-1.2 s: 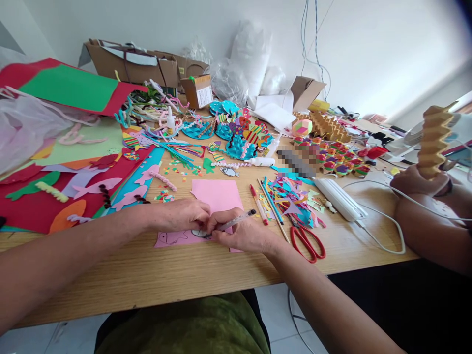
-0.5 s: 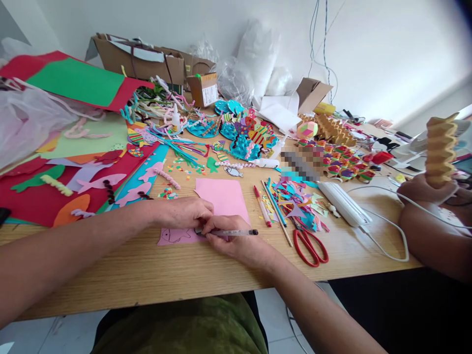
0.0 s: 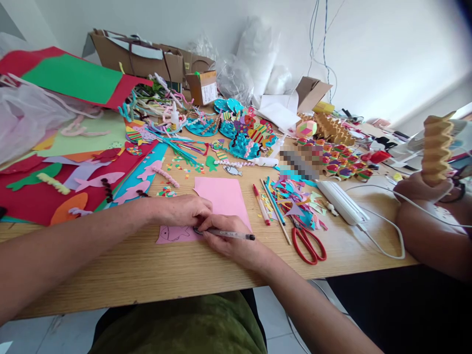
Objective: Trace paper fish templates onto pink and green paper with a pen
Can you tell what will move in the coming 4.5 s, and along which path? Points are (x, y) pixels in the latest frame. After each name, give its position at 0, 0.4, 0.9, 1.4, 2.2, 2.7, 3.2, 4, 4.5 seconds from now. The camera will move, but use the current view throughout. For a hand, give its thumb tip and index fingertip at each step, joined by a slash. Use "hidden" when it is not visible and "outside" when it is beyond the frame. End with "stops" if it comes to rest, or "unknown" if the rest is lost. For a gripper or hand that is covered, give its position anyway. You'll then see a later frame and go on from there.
clear pen with black ends: (226, 234) (233, 229) (240, 228) (243, 229) (243, 227) (241, 227) (242, 228) (240, 231) (244, 227)
white paper fish template: (198, 230) (200, 231) (206, 232) (211, 230) stops
left hand: (199, 220)/(196, 232) (202, 224)/(202, 234) (206, 230)/(206, 233) (207, 229)/(206, 233) (207, 227)/(205, 237) stops
right hand: (205, 234)/(198, 236) (216, 235)/(209, 240) (221, 237)/(216, 241) (226, 237)/(222, 241) (227, 236)/(222, 238) (226, 236)/(222, 237) (223, 235)/(219, 238) (224, 236)/(220, 239) (227, 232)/(226, 235)

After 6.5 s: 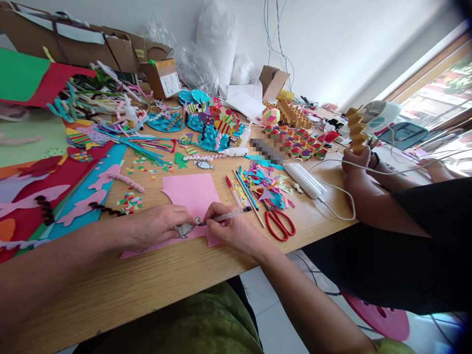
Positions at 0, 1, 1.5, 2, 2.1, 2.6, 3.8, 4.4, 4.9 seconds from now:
right hand: (209, 224)/(206, 227) (213, 221)/(211, 223) (209, 219)/(207, 221) (209, 219)/(208, 221) (209, 219)/(207, 222) (213, 222)/(211, 225) (210, 217)/(209, 219) stops

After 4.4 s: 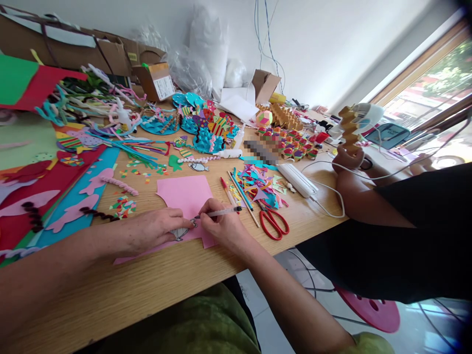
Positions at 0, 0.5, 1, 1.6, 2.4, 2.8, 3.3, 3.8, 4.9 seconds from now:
clear pen with black ends: (219, 212) (221, 213) (217, 212) (213, 213) (202, 216) (204, 215) (205, 213) stops
left hand: (177, 230)/(191, 232) (177, 230)/(192, 233) (178, 230)/(190, 233) (167, 233)/(189, 236) (170, 234)/(186, 236) (166, 239)/(186, 236) (165, 240)/(186, 235) (161, 240)/(183, 235) (150, 244)/(175, 240)
right hand: (203, 217)/(202, 220) (206, 217)/(204, 219) (201, 216)/(200, 219) (199, 219)/(195, 222) (188, 221)/(186, 224) (188, 222)/(186, 226) (188, 219)/(188, 223) (188, 218)/(186, 223) (186, 218)/(184, 221)

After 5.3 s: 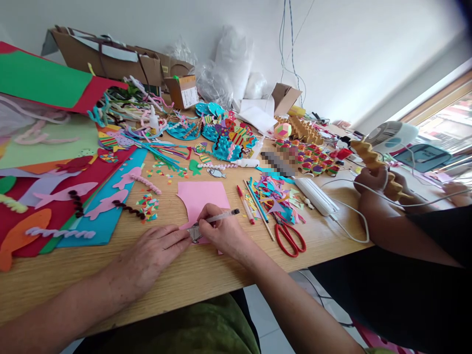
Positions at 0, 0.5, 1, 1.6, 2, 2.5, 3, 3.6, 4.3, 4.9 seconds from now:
clear pen with black ends: (217, 217) (210, 220) (210, 218) (209, 219) (208, 220) (204, 223) (204, 224) (229, 221) (222, 234) (221, 233)
white paper fish template: (195, 233) (193, 235) (191, 236) (185, 235) (185, 235) (185, 235) (185, 235) (185, 235) (195, 232) (197, 234)
left hand: (168, 244)/(192, 241) (168, 245)/(193, 240) (168, 245)/(193, 240) (173, 244)/(192, 241) (174, 243)/(188, 242) (176, 244)/(189, 236) (174, 241)/(188, 238) (177, 243)/(193, 240) (185, 237)/(188, 233) (187, 230)/(190, 229)
right hand: (202, 224)/(200, 226) (195, 227)/(192, 229) (193, 227)/(191, 228) (195, 227)/(192, 228) (192, 228)/(190, 230) (188, 230)/(185, 234) (186, 235)/(183, 237) (207, 216)/(199, 217) (212, 232)/(201, 219) (216, 231)/(203, 219)

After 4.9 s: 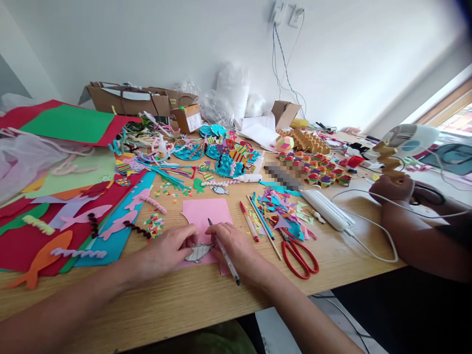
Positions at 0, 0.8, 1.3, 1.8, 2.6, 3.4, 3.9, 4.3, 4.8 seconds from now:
clear pen with black ends: (223, 252) (246, 235) (253, 236) (226, 262) (228, 266) (221, 275) stops
white paper fish template: (198, 253) (214, 188) stops
left hand: (189, 249)/(192, 248) (215, 181)/(213, 180) (205, 197)/(208, 201) (162, 250)/(178, 258) (165, 255)/(190, 255) (180, 252)/(193, 255) (181, 255)/(193, 255) (178, 254)/(197, 251) (175, 256)/(197, 252)
right hand: (218, 250)/(205, 237) (236, 218)/(231, 214) (236, 220)/(228, 219) (205, 253)/(200, 256) (211, 255)/(204, 253) (206, 260)/(199, 259) (205, 260)/(198, 259) (206, 258)/(200, 258) (209, 258)/(202, 256)

